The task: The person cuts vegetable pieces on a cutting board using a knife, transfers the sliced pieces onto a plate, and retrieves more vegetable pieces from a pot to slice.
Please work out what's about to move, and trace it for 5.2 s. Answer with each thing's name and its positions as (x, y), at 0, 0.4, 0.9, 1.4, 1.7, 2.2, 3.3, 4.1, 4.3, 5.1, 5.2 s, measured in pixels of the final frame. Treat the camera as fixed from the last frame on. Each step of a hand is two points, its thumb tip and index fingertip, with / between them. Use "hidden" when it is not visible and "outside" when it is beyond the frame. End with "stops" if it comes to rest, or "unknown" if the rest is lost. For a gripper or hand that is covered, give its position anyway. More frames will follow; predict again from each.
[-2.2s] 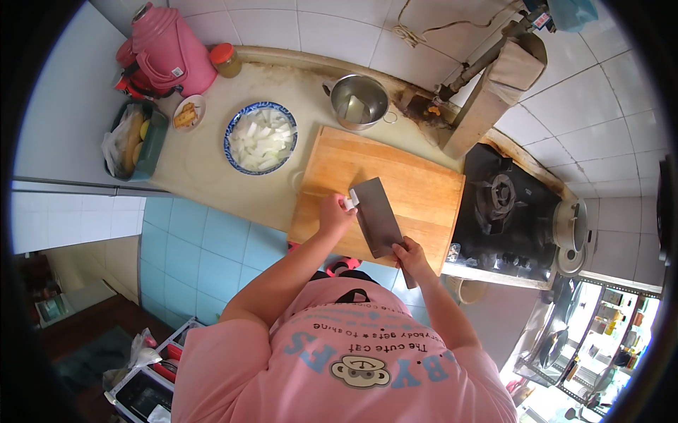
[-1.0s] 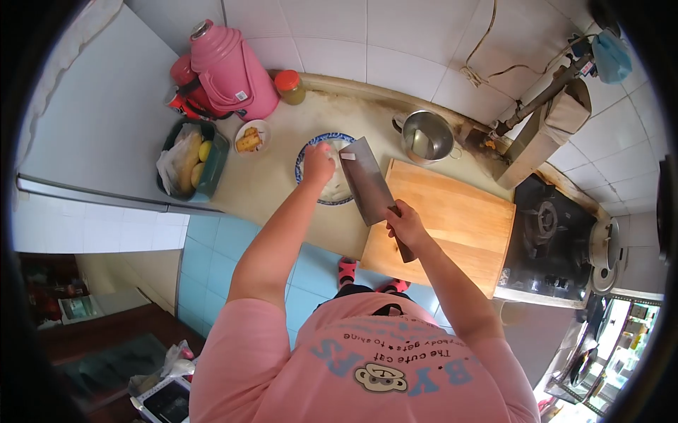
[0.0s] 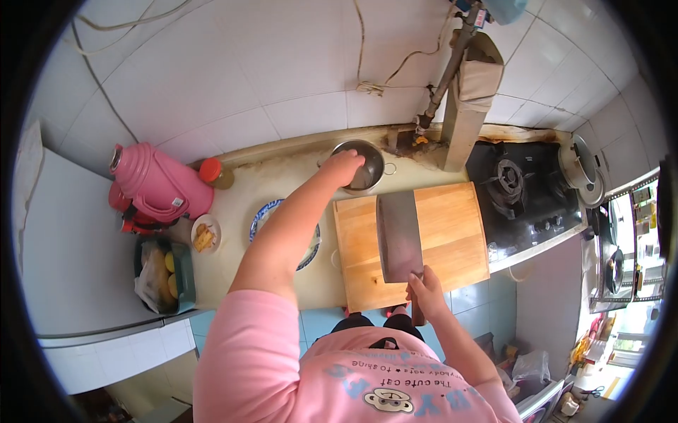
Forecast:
steel cleaver: (400, 243) (417, 252) (418, 245) (431, 252) (421, 259) (405, 267) (402, 265) (396, 266) (387, 264) stops
white vegetable chunk: (356, 170) (358, 168) (361, 164) (386, 264) (388, 267) (394, 276) (391, 265) stops
left hand: (353, 169)/(358, 164) (364, 174)/(363, 173) (352, 157)/(353, 155) (382, 278)/(375, 260) (387, 282)/(374, 270) (391, 278)/(397, 266) (394, 283)/(393, 270) (392, 285)/(392, 271) (393, 284)/(393, 270) (391, 287)/(392, 275) (392, 287)/(392, 276)
right hand: (409, 274)/(411, 277) (422, 285)/(425, 289) (425, 278)/(429, 282) (441, 285)/(446, 283) (441, 285)/(443, 275) (434, 289)/(432, 278) (429, 277)/(426, 269) (425, 278)/(423, 271) (417, 276)/(415, 269) stops

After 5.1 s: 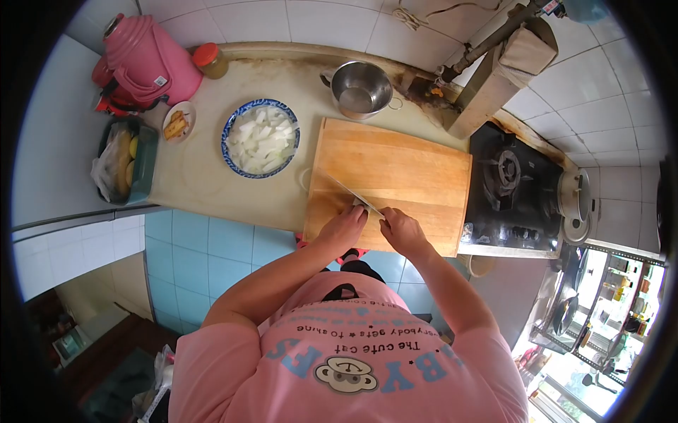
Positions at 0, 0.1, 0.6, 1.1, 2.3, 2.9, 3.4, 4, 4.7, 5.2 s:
steel cleaver: (361, 199) (359, 197) (353, 198) (358, 203) (356, 199) (353, 207) (356, 207) (357, 204) (362, 199) (287, 180)
white vegetable chunk: (359, 205) (359, 205) (359, 207) (359, 208) (359, 210) (356, 212) (357, 213) (358, 213) (356, 223) (354, 221)
batch of white vegetable slices: hidden hidden hidden hidden hidden hidden hidden (365, 205) (323, 187) (289, 173)
left hand: (357, 226)/(361, 214) (357, 227)/(361, 215) (356, 229)/(362, 210) (358, 232)/(361, 211) (357, 231)/(361, 219) (356, 231)/(360, 218) (357, 231)/(361, 217) (356, 231)/(360, 220) (353, 234)/(358, 221) (256, 184)/(247, 149)
right hand: (382, 222)/(384, 213) (382, 222)/(384, 213) (383, 223)/(386, 217) (388, 228)/(391, 222) (380, 224)/(386, 221) (378, 227)/(383, 223) (387, 232)/(392, 229) (384, 233)/(391, 229) (381, 233)/(388, 227) (320, 196)/(320, 185)

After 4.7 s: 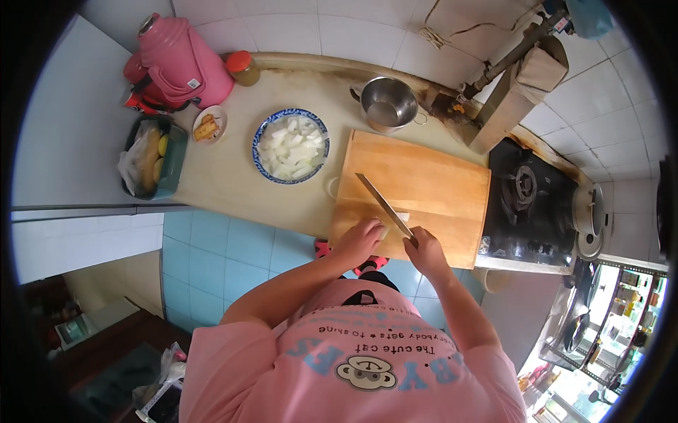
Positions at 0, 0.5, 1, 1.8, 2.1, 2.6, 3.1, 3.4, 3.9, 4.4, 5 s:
steel cleaver: (388, 208) (319, 186) (266, 167) (281, 166) (366, 188) (396, 226) (387, 227) (383, 219) (380, 221) (380, 215) (375, 212)
batch of white vegetable slices: (352, 195) (320, 179) (291, 145) (297, 134) hidden hidden hidden hidden hidden hidden hidden
left hand: (377, 241)/(383, 228) (290, 187)/(284, 153) (296, 157)/(301, 122) (296, 111)/(294, 89) (274, 96)/(278, 92) (378, 243)/(384, 236) stops
right hand: (404, 241)/(411, 235) (350, 202)/(351, 191) (301, 173)/(294, 163) (320, 182)/(317, 174) (393, 225)/(399, 209) (418, 257)/(420, 248) (413, 255)/(414, 247) (405, 244)/(408, 237) (405, 246)/(407, 241) (403, 244)/(406, 236) (395, 241)/(399, 235)

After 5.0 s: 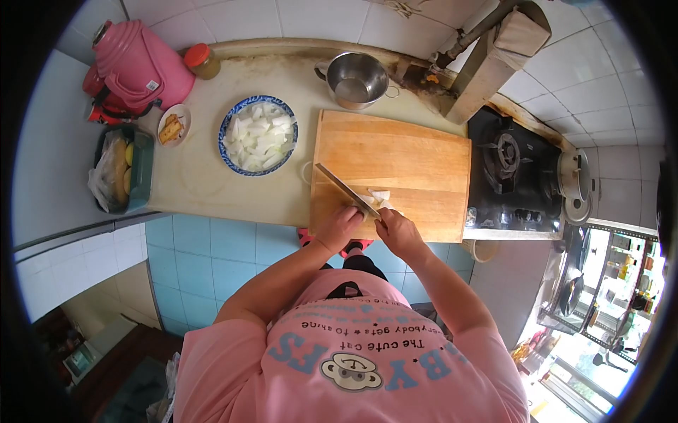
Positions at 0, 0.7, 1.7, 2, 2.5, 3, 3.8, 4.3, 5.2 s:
steel cleaver: (353, 195) (375, 191) (363, 207) (371, 202) (363, 197) (364, 196) (362, 189) (363, 195) (350, 190)
right hand: (378, 223)/(381, 215) (397, 223)/(403, 218) (389, 236)/(393, 228) (396, 233)/(399, 223) (389, 225)/(395, 221) (389, 228)/(395, 222) (380, 220)/(387, 217) (386, 227)/(395, 226) (374, 220)/(383, 219)

